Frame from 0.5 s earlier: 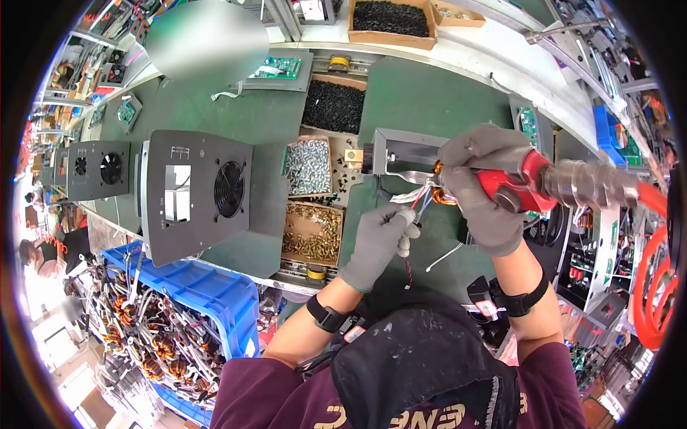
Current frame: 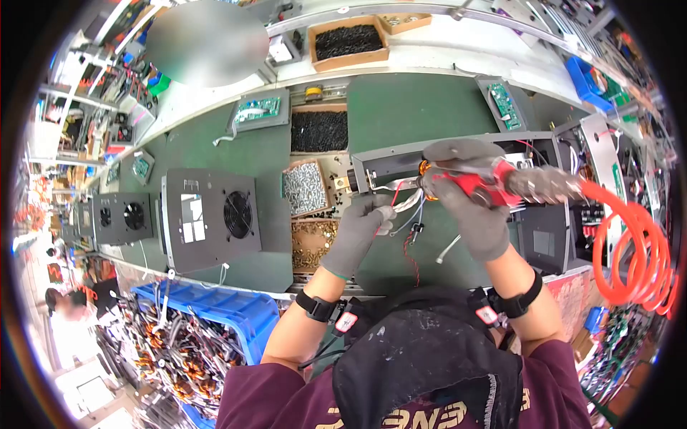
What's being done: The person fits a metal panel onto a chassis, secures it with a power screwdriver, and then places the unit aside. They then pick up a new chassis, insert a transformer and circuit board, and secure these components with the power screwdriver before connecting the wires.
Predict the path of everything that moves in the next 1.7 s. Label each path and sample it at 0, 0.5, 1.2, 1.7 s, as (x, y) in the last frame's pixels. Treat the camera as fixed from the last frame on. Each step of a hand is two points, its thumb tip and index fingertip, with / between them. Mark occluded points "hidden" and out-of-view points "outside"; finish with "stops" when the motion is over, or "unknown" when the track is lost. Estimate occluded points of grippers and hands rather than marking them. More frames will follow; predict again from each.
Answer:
red pneumatic screwdriver: (485, 183) (592, 157) (562, 306) (582, 294)
open gray metal chassis with wired components: (464, 188) (465, 187) (480, 183) (483, 187)
left hand: (385, 207)/(387, 203) (406, 206)/(400, 183) (422, 190)/(412, 186) (420, 209)/(406, 205)
right hand: (443, 185)/(451, 153) (531, 168)/(551, 120) (551, 308)/(558, 303) (580, 295)/(589, 294)

